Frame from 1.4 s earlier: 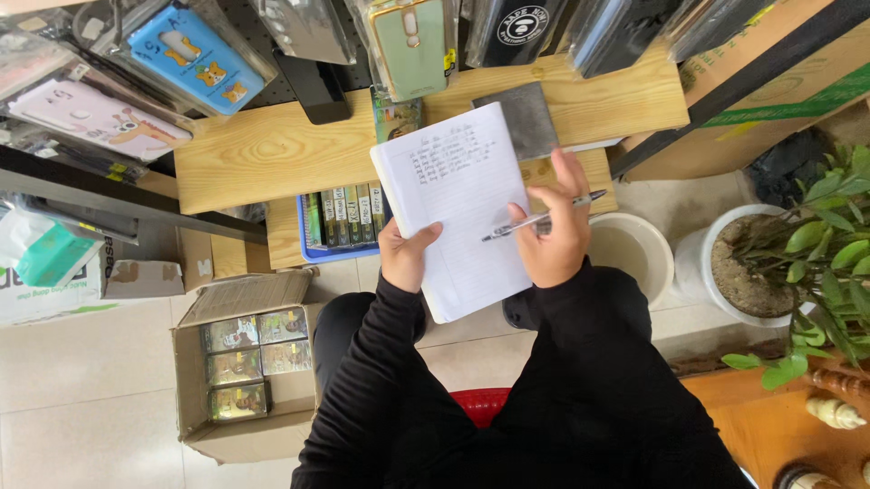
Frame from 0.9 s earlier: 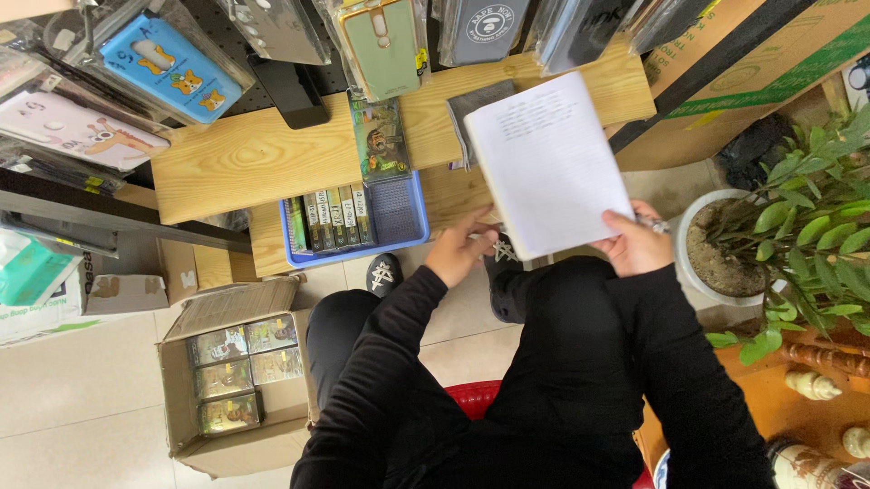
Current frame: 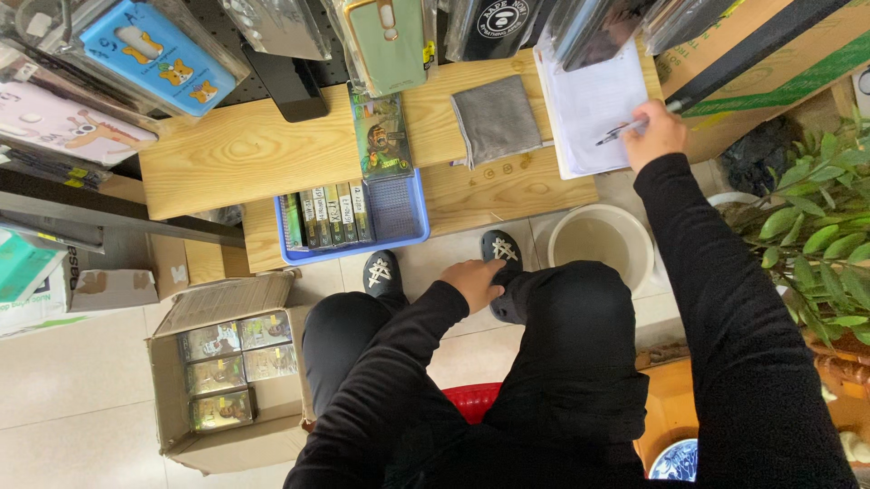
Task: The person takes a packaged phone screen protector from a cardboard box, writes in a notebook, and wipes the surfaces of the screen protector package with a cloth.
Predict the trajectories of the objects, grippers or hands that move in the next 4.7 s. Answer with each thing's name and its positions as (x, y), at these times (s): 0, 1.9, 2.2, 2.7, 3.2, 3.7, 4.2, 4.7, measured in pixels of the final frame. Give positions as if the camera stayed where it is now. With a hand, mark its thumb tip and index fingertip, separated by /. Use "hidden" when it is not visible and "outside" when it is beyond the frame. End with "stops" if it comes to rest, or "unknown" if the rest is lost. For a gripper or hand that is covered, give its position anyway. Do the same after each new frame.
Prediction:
black and silver pen: (631, 126) (565, 158) stops
holographic screen protector package: (382, 133) (382, 133) (382, 133) (378, 140) (333, 227) (280, 415) (285, 387) (279, 385)
left hand: (501, 293)/(502, 270) outside outside outside (311, 414)/(314, 410) (267, 421)/(263, 421) (266, 390)/(271, 407) (285, 390)/(264, 409)
right hand: (627, 132)/(634, 113) (458, 361)/(451, 357) (408, 218)/(408, 217) (395, 166)/(401, 175) (371, 268)/(373, 272) (375, 453)/(374, 447) (414, 439)/(411, 440) (431, 434)/(433, 432)

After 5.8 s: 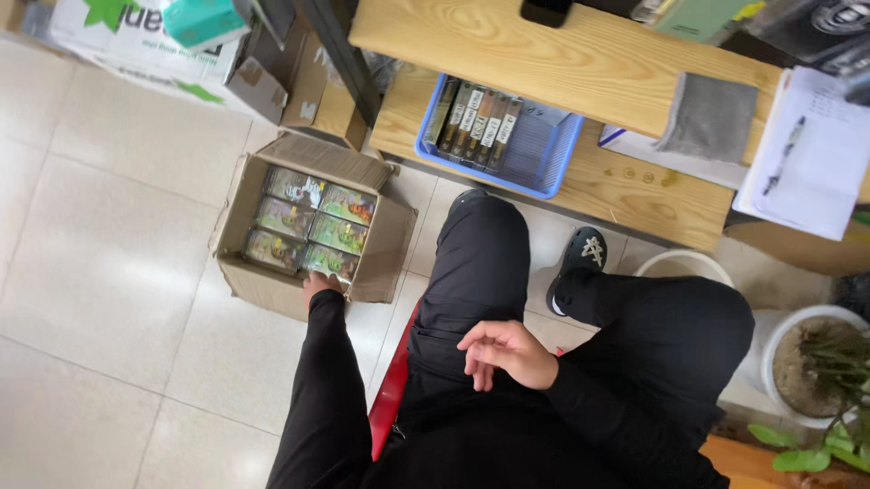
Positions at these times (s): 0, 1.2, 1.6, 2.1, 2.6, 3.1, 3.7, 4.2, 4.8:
holographic screen protector package: (504, 133) (513, 210) (492, 190) (585, 212) (575, 183) (595, 194) (596, 199) (575, 197) (565, 174)
grey cleaning cloth: (710, 118) (710, 118) (710, 118) (710, 118) (710, 118) (750, 213) (838, 252) (814, 266) (763, 271)
left hand: (337, 272)/(324, 280) (525, 220)/(526, 212) (514, 206)/(505, 187) (586, 240)/(575, 204) (583, 202)/(591, 178) (619, 174)/(639, 188) (615, 186)/(634, 192) (594, 179)/(607, 182) (559, 168)/(587, 174)
right hand: (474, 355)/(460, 355) (586, 289)/(579, 267) (567, 265)/(560, 247) (638, 209)/(619, 210) (642, 216)/(627, 229) (657, 213)/(659, 229) (697, 232)/(704, 227) (677, 232)/(685, 236) (584, 299)/(605, 248)

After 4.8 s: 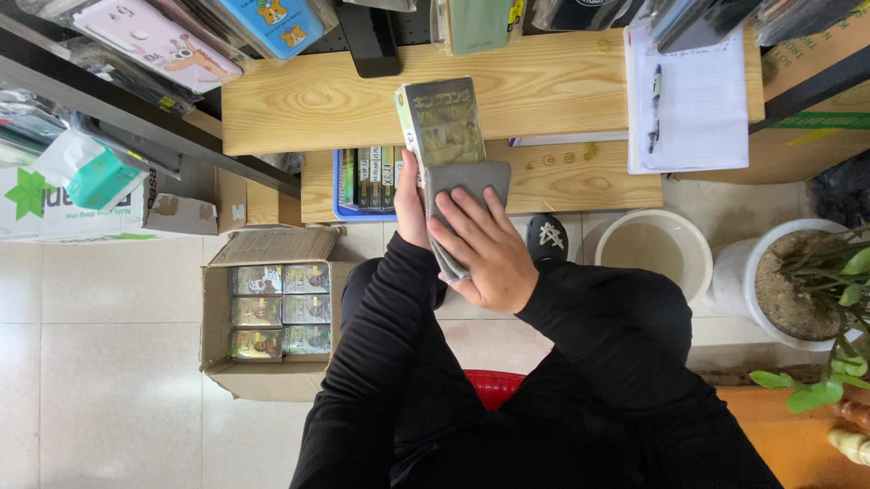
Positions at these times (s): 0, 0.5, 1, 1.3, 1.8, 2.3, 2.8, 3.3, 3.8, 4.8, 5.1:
holographic screen protector package: (446, 147) (479, 194) (471, 164) (434, 141) (486, 189) (516, 202) (428, 146) (479, 178) (466, 166) (504, 205) (487, 184)
grey cleaning cloth: (468, 204) (538, 162) (599, 176) (476, 223) (537, 177) (601, 153) (550, 208) hidden hidden (609, 157) (562, 161)
left hand: (403, 158)/(442, 143) (469, 170)/(501, 173) (442, 154)/(477, 148) (397, 153)/(455, 147) (470, 172)/(496, 161) (492, 195)/(506, 181) (400, 157)/(406, 137) (465, 171)/(454, 138) (438, 161)/(443, 139) (496, 194)/(475, 146) (461, 187)/(474, 160)
right hand: (438, 280)/(425, 226) (480, 218)/(473, 165) (574, 165)/(551, 134) (432, 272)/(416, 227) (484, 217)/(479, 164) (600, 130)/(572, 104) (532, 205)/(514, 174) (528, 212)/(507, 161) (559, 212)/(533, 159) (556, 188)/(543, 138) (589, 172)/(579, 158)

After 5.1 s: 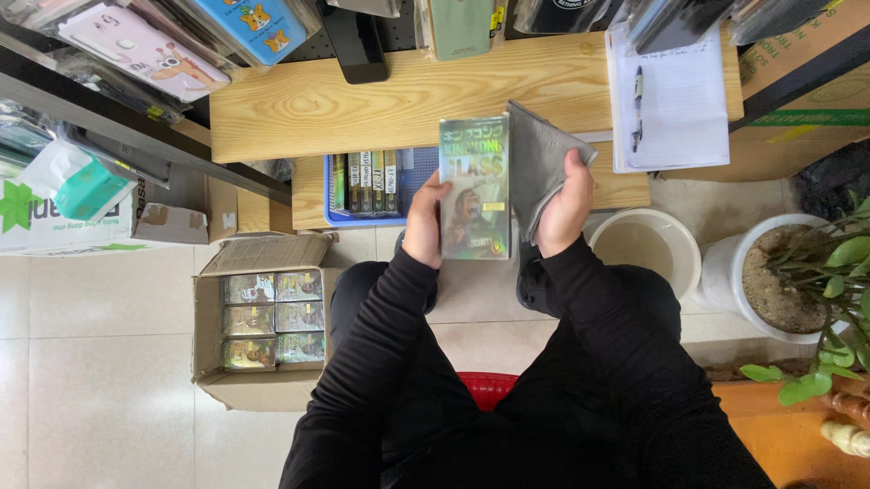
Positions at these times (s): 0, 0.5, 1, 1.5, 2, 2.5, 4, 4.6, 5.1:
holographic screen protector package: (474, 187) (449, 150) (499, 217) (427, 166) (467, 228) (454, 193) (476, 210) (437, 174) (447, 160)
grey cleaning cloth: (541, 160) (454, 213) (531, 142) (459, 228) (467, 187) (519, 189) (521, 167) (502, 194) (458, 214)
left hand: (449, 191)/(461, 164) (405, 177)/(463, 177) (494, 218)/(509, 178) (400, 149)/(401, 137) (454, 180)/(440, 139) (437, 162)/(419, 136) (464, 180)/(445, 140) (408, 170)/(432, 156) (409, 165)/(462, 162)
right hand: (575, 173)/(564, 160) (433, 278)/(402, 245) (537, 174)/(528, 122) (465, 291)/(434, 252) (477, 230)/(453, 191) (531, 206)/(525, 183) (536, 177)/(523, 152) (523, 194)/(504, 180) (427, 280)/(410, 232)

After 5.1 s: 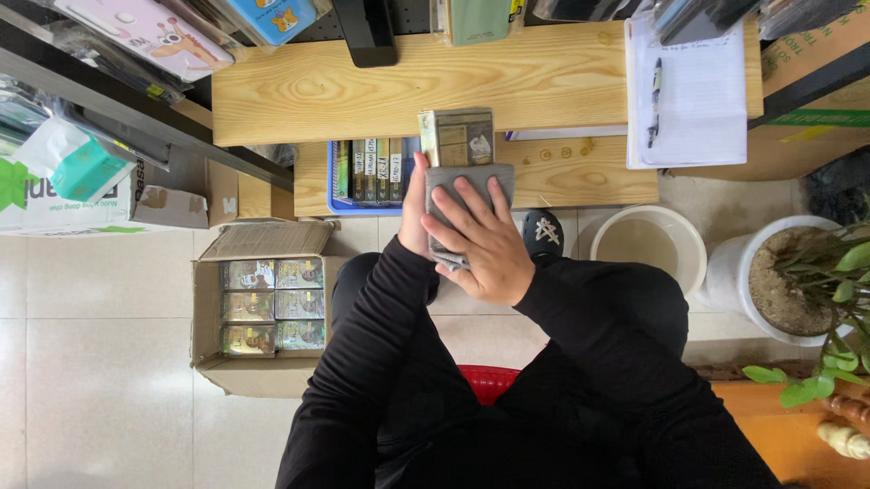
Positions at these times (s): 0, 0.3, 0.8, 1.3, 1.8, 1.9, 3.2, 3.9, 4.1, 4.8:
holographic screen protector package: (458, 149) (482, 232) (475, 196) (456, 149) (486, 230) (493, 230) (462, 198) (421, 157) (410, 159) (473, 204)
grey cleaning cloth: (469, 206) (507, 164) (541, 163) (464, 211) (505, 157) (511, 154) (466, 186) (464, 221) (444, 220) (501, 158)
left hand: (419, 154)/(474, 152) (469, 170)/(509, 170) (453, 164)/(471, 141) (427, 164)/(464, 164) (487, 189)/(493, 156) (495, 193)/(498, 160) (451, 176)/(430, 137) (396, 137)/(371, 123) (393, 137)/(353, 116) (478, 176)/(436, 135)
right hand: (435, 274)/(419, 224) (478, 224)/(471, 170) (573, 131)/(573, 129) (440, 267)/(429, 219) (493, 206)/(491, 150) (510, 192)/(510, 134) (475, 229)/(454, 188) (484, 264)/(452, 220) (445, 262)/(430, 217) (501, 201)/(494, 152)

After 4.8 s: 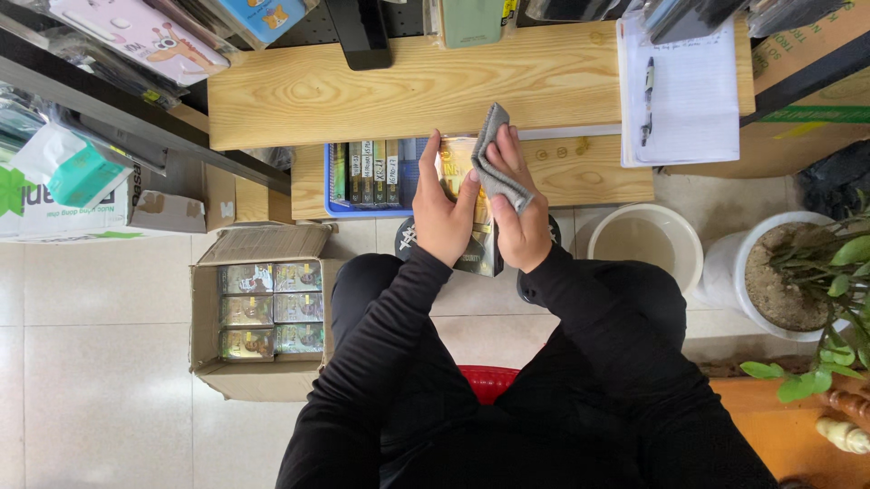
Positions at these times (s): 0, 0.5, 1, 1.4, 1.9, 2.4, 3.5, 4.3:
holographic screen protector package: (470, 204) (431, 167) (441, 167) (481, 223) (415, 162) (393, 165) (412, 160) (391, 156)
grey cleaning cloth: (498, 158) (503, 196) (449, 228) (507, 173) (522, 179) (475, 189) (498, 215) (489, 217)
left hand: (476, 176)/(434, 135) (398, 138)/(387, 136) (398, 173)/(445, 135) (476, 194)/(493, 170) (358, 145)/(394, 132) (345, 154)/(372, 136) (408, 185)/(385, 149) (367, 161)/(353, 145)
right hand: (498, 200)/(490, 152) (539, 203)/(530, 177) (438, 286)/(420, 239) (507, 197)/(497, 144) (535, 215)/(522, 164) (480, 216)/(473, 172) (517, 203)/(497, 180) (510, 200)/(488, 182)

